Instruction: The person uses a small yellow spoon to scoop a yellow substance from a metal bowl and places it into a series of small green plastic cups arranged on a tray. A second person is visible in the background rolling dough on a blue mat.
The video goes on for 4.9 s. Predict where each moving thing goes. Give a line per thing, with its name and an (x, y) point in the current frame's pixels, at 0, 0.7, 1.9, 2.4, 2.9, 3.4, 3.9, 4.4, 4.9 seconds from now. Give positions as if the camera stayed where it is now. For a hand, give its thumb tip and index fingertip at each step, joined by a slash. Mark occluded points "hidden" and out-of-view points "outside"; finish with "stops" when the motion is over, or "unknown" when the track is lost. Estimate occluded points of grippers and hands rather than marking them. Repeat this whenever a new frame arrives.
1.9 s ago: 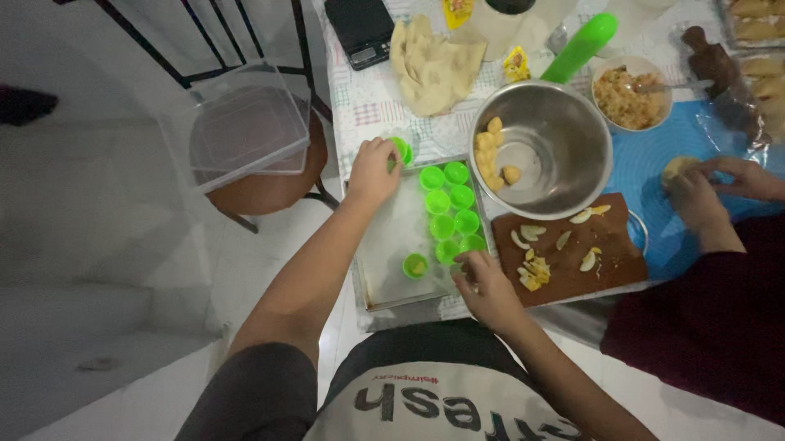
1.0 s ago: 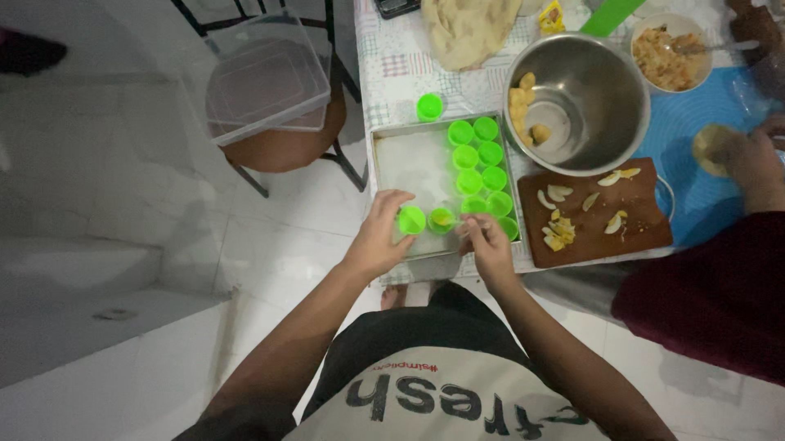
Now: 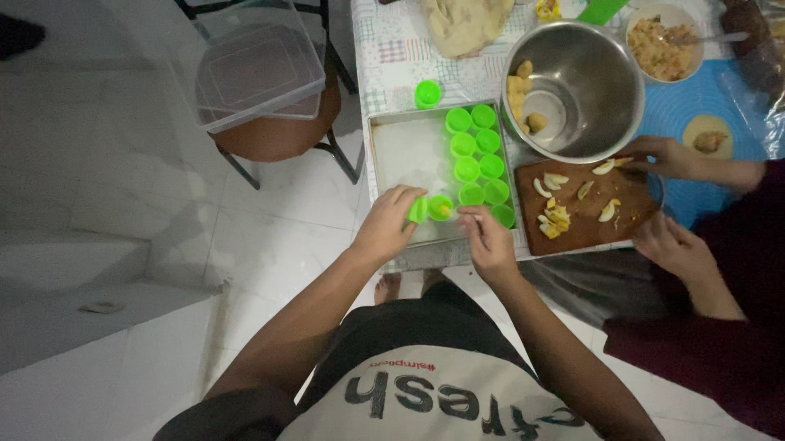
small yellow-tipped brush: (457, 214) (465, 215) (448, 205) (448, 220) (466, 275) (495, 365) (518, 396) (526, 396) (514, 349)
green plastic cup: (418, 209) (421, 207) (431, 199) (438, 215) (448, 262) (488, 366) (514, 405) (514, 392) (499, 341)
left hand: (413, 226)/(424, 192) (419, 225)/(428, 191) (430, 218)/(434, 178) (444, 233)/(444, 193) (447, 282)/(462, 238) (472, 372)/(513, 352) (486, 402)/(536, 396) (492, 390)/(535, 379) (471, 346)/(522, 319)
right hand: (467, 220)/(461, 213) (490, 212)/(477, 210) (462, 210)/(451, 204) (462, 234)/(457, 224) (495, 283)/(484, 280) (525, 359)/(515, 360) (530, 406)/(521, 399) (530, 413)/(531, 412) (518, 365)/(529, 364)

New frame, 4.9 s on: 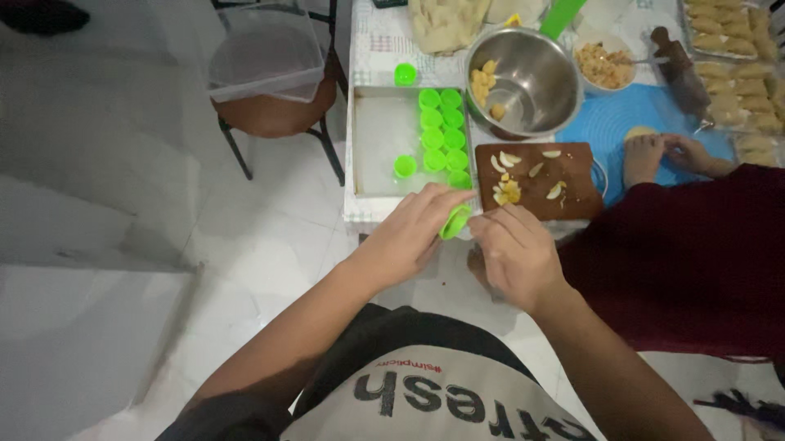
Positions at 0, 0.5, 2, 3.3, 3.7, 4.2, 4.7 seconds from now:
small yellow-tipped brush: (466, 224) (458, 183) (447, 155) (450, 167) (445, 162) (442, 155) (437, 172)
green plastic cup: (455, 222) (447, 175) (427, 149) (436, 157) (424, 157) (425, 155) (421, 151)
left hand: (433, 238)/(470, 191) (441, 193)/(458, 137) (427, 180)/(444, 115) (419, 175)/(455, 117) (404, 175)/(441, 119) (406, 172)/(439, 113) (401, 168)/(438, 111)
right hand: (470, 244)/(477, 230) (492, 174)/(483, 172) (466, 181)/(459, 164) (462, 185)/(453, 174) (466, 159)/(458, 161) (476, 149)/(462, 150) (452, 172)/(446, 174)

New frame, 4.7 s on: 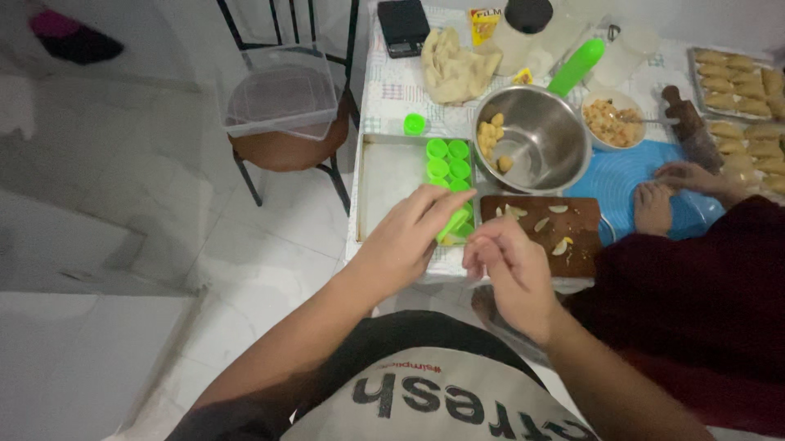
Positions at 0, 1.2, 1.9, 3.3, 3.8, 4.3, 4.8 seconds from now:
small yellow-tipped brush: (465, 240) (460, 250) (465, 240) (511, 268) (517, 278) (513, 279) (505, 271)
left hand: (431, 235)/(472, 190) (457, 257)/(469, 209) (437, 255)/(467, 219) (439, 255)/(441, 223) (432, 253)/(447, 228) (428, 250)/(448, 231) (427, 239)/(437, 214)
right hand: (480, 242)/(474, 242) (470, 267)/(463, 262) (476, 248)/(469, 243) (537, 274)/(530, 274) (544, 286)/(536, 285) (539, 284)/(531, 285) (534, 278)/(525, 276)

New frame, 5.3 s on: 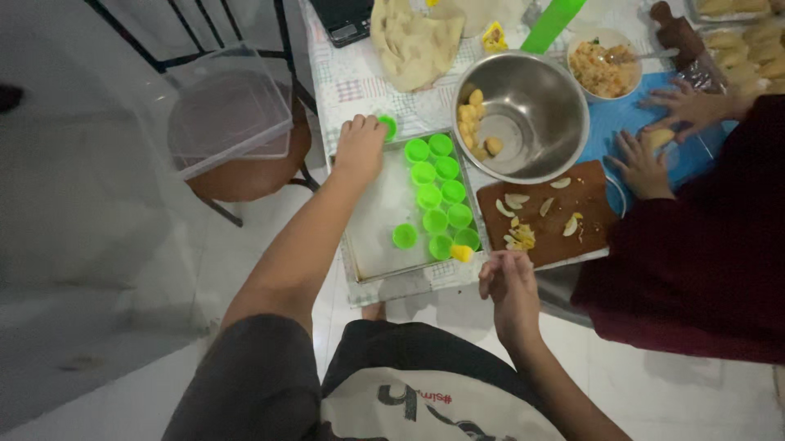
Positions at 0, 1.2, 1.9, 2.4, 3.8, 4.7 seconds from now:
small yellow-tipped brush: (478, 255) (441, 241) (441, 252) (438, 247) (422, 251) (451, 361)
green plastic cup: (385, 127) (379, 185) (393, 250) (395, 248) (400, 257) (447, 401)
left hand: (375, 149)/(382, 136) (394, 198)/(384, 184) (396, 263)/(401, 227) (401, 264)/(404, 226) (401, 267)/(406, 230) (445, 357)/(442, 318)
right hand: (510, 257)/(499, 258) (439, 243)/(434, 241) (442, 251)/(437, 248) (444, 246)/(439, 246) (437, 243)/(433, 245) (485, 373)/(463, 363)

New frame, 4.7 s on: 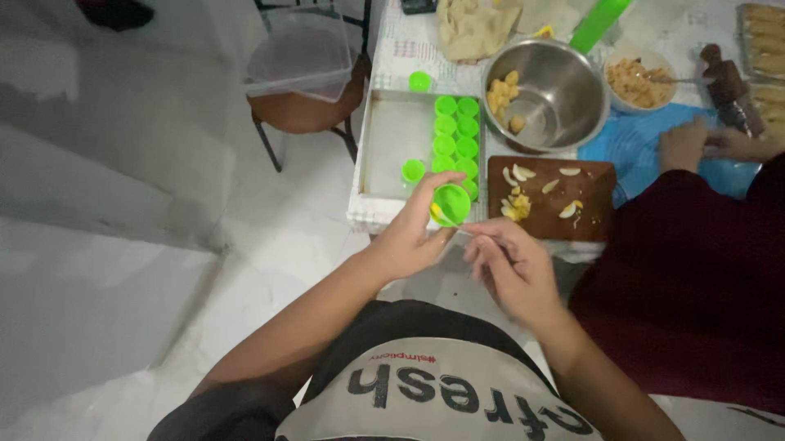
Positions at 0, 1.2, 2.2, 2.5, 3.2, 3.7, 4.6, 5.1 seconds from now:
small yellow-tipped brush: (456, 224) (465, 228) (458, 197) (454, 200) (457, 204) (479, 182) (477, 153) (496, 170)
green plastic cup: (450, 205) (452, 223) (433, 199) (431, 196) (439, 190) (463, 178) (468, 142) (440, 141)
left hand: (452, 225)/(459, 174) (451, 253)/(475, 184) (420, 207)/(466, 159) (418, 203)/(457, 157) (421, 203)/(468, 149) (460, 208)/(473, 127) (466, 173)/(478, 118) (444, 159)/(436, 129)
right hand: (482, 241)/(466, 227) (482, 254)/(471, 243) (478, 195)/(467, 194) (498, 176)/(480, 184) (497, 194)/(483, 198) (492, 213)/(489, 202) (475, 172)/(478, 160) (522, 179)/(513, 177)

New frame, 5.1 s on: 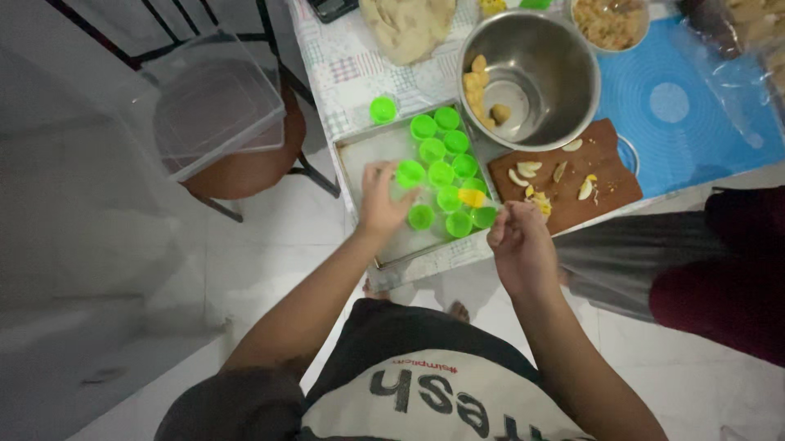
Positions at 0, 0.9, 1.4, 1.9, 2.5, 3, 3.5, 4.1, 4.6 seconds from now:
small yellow-tipped brush: (488, 202) (468, 216) (467, 216) (458, 211) (454, 208) (454, 210) (454, 213) (462, 217) (462, 222)
green plastic cup: (410, 174) (410, 131) stops
green plastic cup: (383, 109) (383, 109) (383, 109) (395, 104) (394, 97) (391, 92) (411, 178) (417, 222) (416, 235)
left hand: (420, 189)/(400, 157) (412, 159)/(382, 134) (382, 126)/(392, 121) (381, 119)/(392, 113) (388, 120)/(390, 112) (387, 113)/(381, 98) (415, 201)/(404, 166) (418, 238)/(419, 206) (419, 245)/(418, 213)
right hand: (522, 207)/(511, 207) (495, 218)/(488, 218) (490, 218)/(485, 217) (468, 211)/(463, 210) (452, 208)/(451, 206) (458, 212)/(454, 209) (466, 213)/(462, 214) (481, 216)/(477, 219) (484, 221)/(480, 223)

